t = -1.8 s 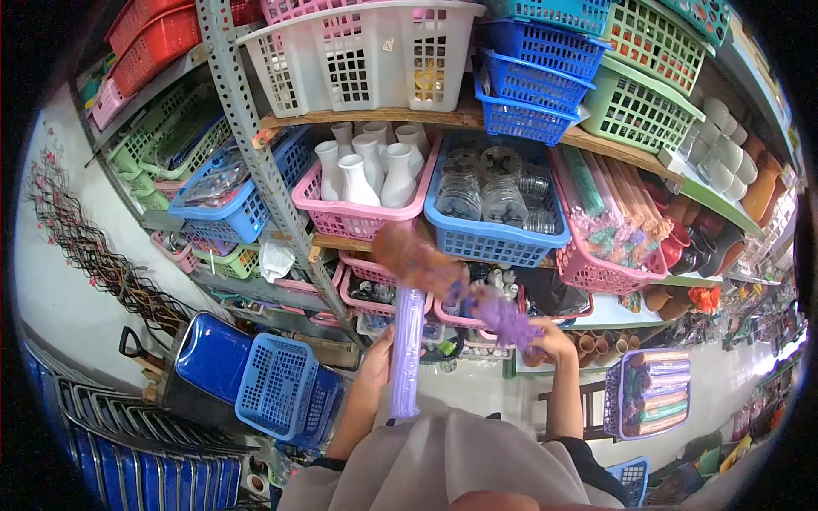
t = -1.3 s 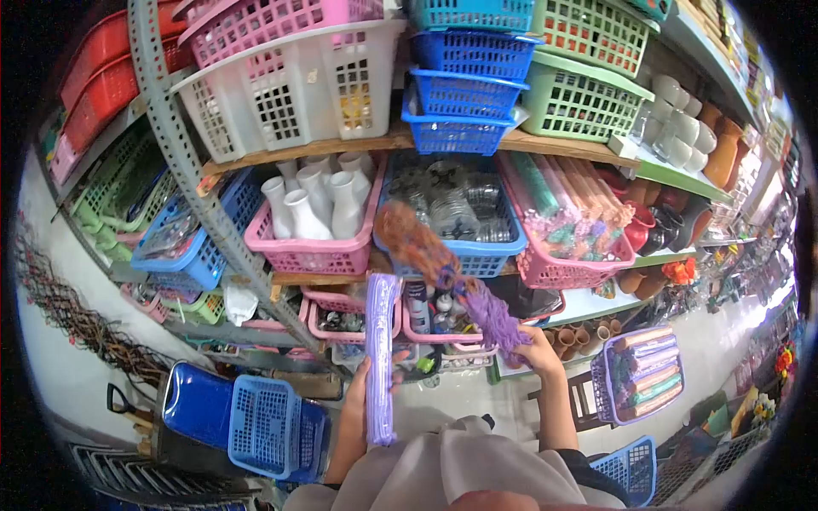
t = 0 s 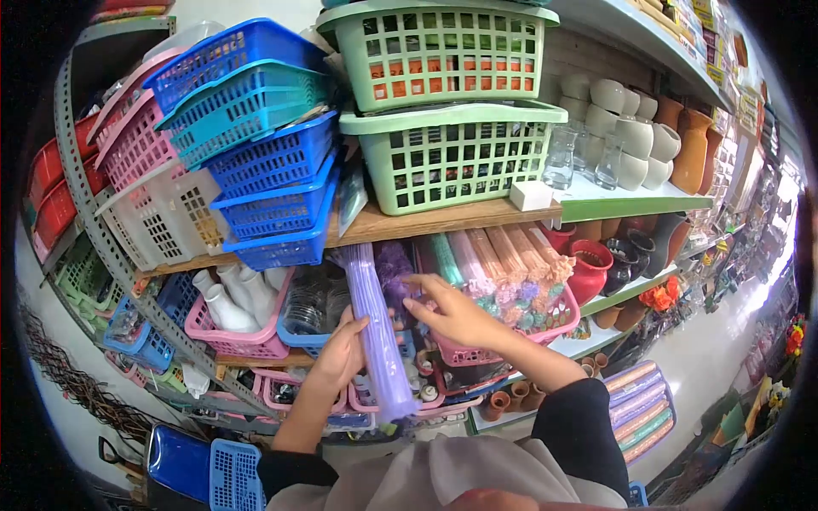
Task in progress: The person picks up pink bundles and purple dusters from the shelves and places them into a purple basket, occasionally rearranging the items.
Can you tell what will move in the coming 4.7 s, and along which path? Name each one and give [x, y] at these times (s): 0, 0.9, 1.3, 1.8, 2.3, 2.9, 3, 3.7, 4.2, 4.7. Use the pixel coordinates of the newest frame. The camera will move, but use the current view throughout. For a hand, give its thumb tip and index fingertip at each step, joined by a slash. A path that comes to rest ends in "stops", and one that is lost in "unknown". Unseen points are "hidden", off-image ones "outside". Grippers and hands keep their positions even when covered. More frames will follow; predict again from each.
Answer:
wrapped purple bundle: [376, 330] [457, 248] [456, 249] [460, 257] [462, 258] [463, 250] stops
left hand: [366, 317]/[376, 302] [442, 222]/[438, 200] [439, 222]/[436, 204] [444, 221]/[443, 210] [450, 221]/[448, 209] [454, 249]/[438, 234] [468, 287]/[453, 257] [603, 420]/[605, 420] [629, 408]/[631, 399] [640, 405]/[632, 397]
right hand: [410, 306]/[410, 280] [458, 253]/[468, 226] [459, 263]/[465, 228] [471, 297]/[462, 237] [480, 295]/[468, 243] [490, 310]/[496, 249] [506, 320]/[516, 261] [617, 428]/[618, 425] [612, 409]/[618, 416] [610, 421]/[611, 418]

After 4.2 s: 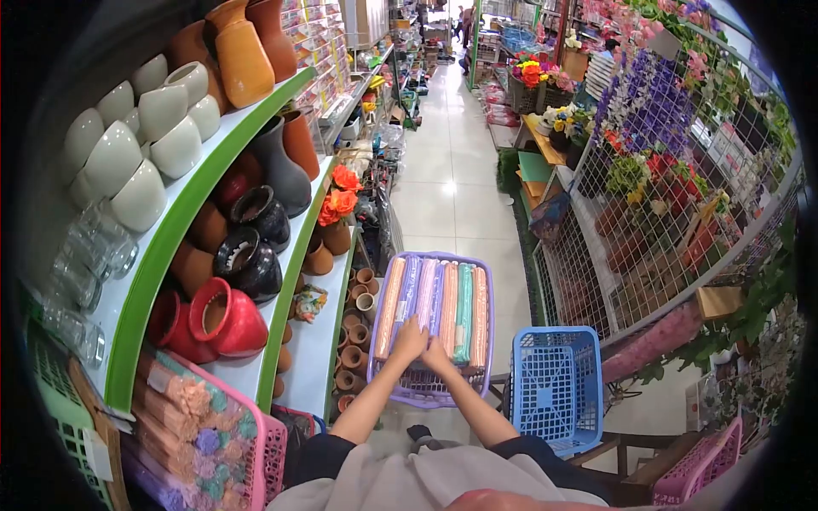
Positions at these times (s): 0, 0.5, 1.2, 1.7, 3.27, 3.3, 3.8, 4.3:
wrapped pink bundle: [426, 298] [424, 313] [319, 432] outside outside outside outside outside
left hand: [424, 329]/[416, 316] [428, 331]/[413, 323] outside/[331, 499] outside outside outside outside outside
right hand: [412, 344]/[426, 335] [421, 370]/[420, 361] outside outside outside outside outside outside

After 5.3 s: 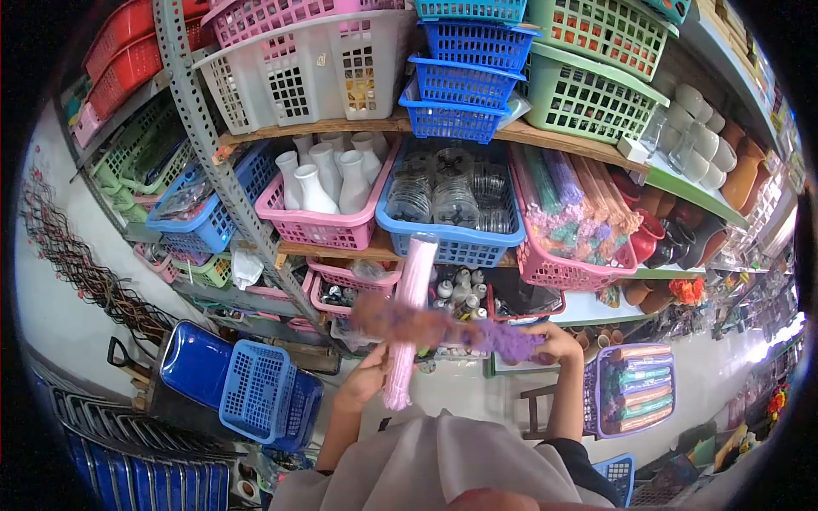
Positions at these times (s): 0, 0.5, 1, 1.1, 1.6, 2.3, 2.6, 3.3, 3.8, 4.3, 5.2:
purple and brown duster: [450, 332] [456, 280] [448, 298] [434, 380] [438, 381] [467, 296] [448, 328] [458, 380] [514, 227] [492, 180] [498, 184]
wrapped pink bundle: [408, 319] [397, 324] [399, 328] [401, 324] [403, 328] [407, 345] [402, 346] [423, 337] [391, 328] [400, 307] [558, 269]
left hand: [392, 358]/[405, 344] [378, 344]/[400, 342] [380, 353]/[402, 345] [385, 353]/[405, 344] [384, 348]/[412, 352] [389, 358]/[410, 354] [381, 350]/[409, 359] [409, 344]/[435, 344] [376, 341]/[404, 327] [392, 316]/[414, 304] [535, 269]/[576, 248]
right hand: [530, 355]/[514, 333] [518, 341]/[506, 324] [516, 345]/[505, 326] [517, 358]/[502, 344] [525, 371]/[503, 355] [528, 355]/[518, 336] [522, 364]/[510, 344] [541, 389]/[523, 372] [531, 306]/[535, 275] [495, 212]/[507, 181] [608, 284]/[569, 263]

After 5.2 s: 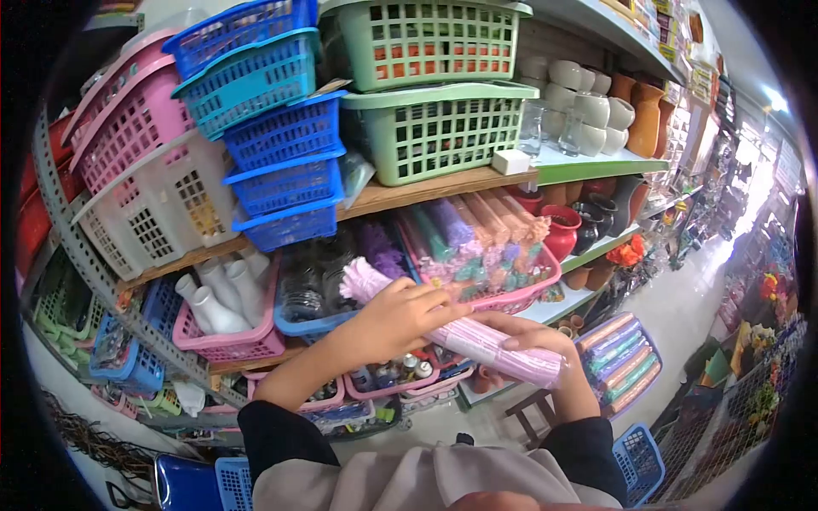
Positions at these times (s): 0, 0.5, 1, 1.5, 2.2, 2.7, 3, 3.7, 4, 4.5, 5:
wrapped pink bundle: [458, 332] [542, 255] [471, 220] [471, 223] [468, 216] stops
wrapped purple bundle: hidden hidden hidden hidden hidden [630, 349] [630, 349] [626, 341] [602, 337] [435, 357] [315, 398]
left hand: [431, 342]/[466, 308] [469, 257]/[465, 212] [471, 255]/[467, 221] [468, 259]/[465, 223] [529, 310]/[527, 272] [596, 346]/[597, 339] [602, 358]/[604, 341] [603, 357]/[611, 339] [577, 366]/[581, 336] [433, 411]/[438, 391] [329, 442]/[331, 422]
right hand: [511, 339]/[466, 323] [576, 296]/[564, 254] [482, 218]/[483, 192] [465, 200]/[462, 192] [547, 252]/[537, 234] [616, 341]/[611, 340] [607, 365]/[603, 366] [620, 349]/[615, 351] [605, 343]/[602, 342] [456, 347]/[450, 335] [380, 291]/[396, 255]

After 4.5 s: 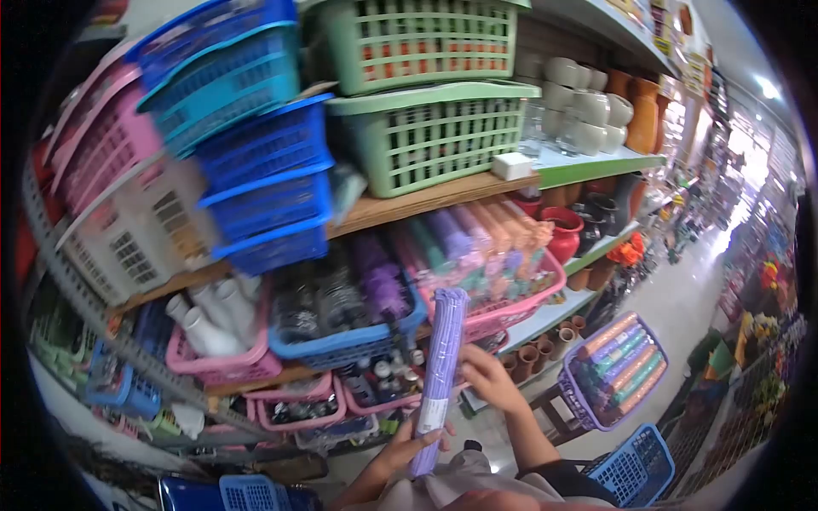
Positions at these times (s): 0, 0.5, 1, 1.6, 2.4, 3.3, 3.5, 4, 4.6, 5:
purple and brown duster: [376, 266] [371, 266] [449, 310] [448, 348] [457, 422] [440, 389] [455, 455] [443, 434] [432, 408] [432, 424]
wrapped purple bundle: [440, 377] [315, 425] [348, 411] [388, 395] [403, 410] [407, 432] [406, 427] [400, 428] [395, 436] [397, 438]
left hand: [439, 432]/[444, 411] [333, 468]/[333, 447] [340, 445]/[357, 425] [368, 417]/[402, 416] [400, 442]/[423, 426] [394, 449]/[409, 440] [393, 453]/[407, 439] [382, 445]/[409, 436] [382, 446]/[399, 433] [382, 444]/[400, 432]
right hand: [461, 367]/[455, 354] [377, 308]/[393, 270] [503, 401]/[511, 364] [532, 386]/[528, 367] [544, 389]/[533, 381] [524, 391]/[514, 385] [528, 409]/[514, 403] [524, 402]/[512, 398] [515, 401]/[503, 394] [516, 404]/[507, 401]

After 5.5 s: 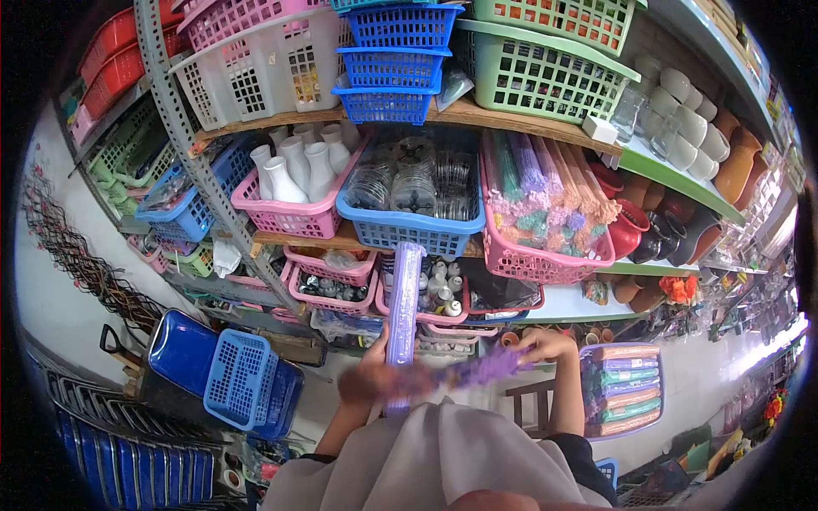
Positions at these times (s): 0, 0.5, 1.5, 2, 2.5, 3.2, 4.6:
purple and brown duster: [437, 377] [448, 317] [455, 293] [477, 182] [451, 168] stops
wrapped purple bundle: [403, 324] [399, 331] [389, 329] [360, 288] [355, 271] [535, 215] [569, 173]
left hand: [384, 327]/[412, 333] [381, 326]/[407, 327] [373, 312]/[406, 308] [342, 283]/[377, 271] [337, 263]/[371, 260] [513, 226]/[508, 198] [540, 217]/[538, 182]
right hand: [518, 362]/[508, 352] [521, 340]/[516, 336] [522, 339]/[516, 327] [487, 219]/[494, 207] [458, 202]/[468, 182] [535, 270]/[547, 237] [589, 180]/[590, 171]

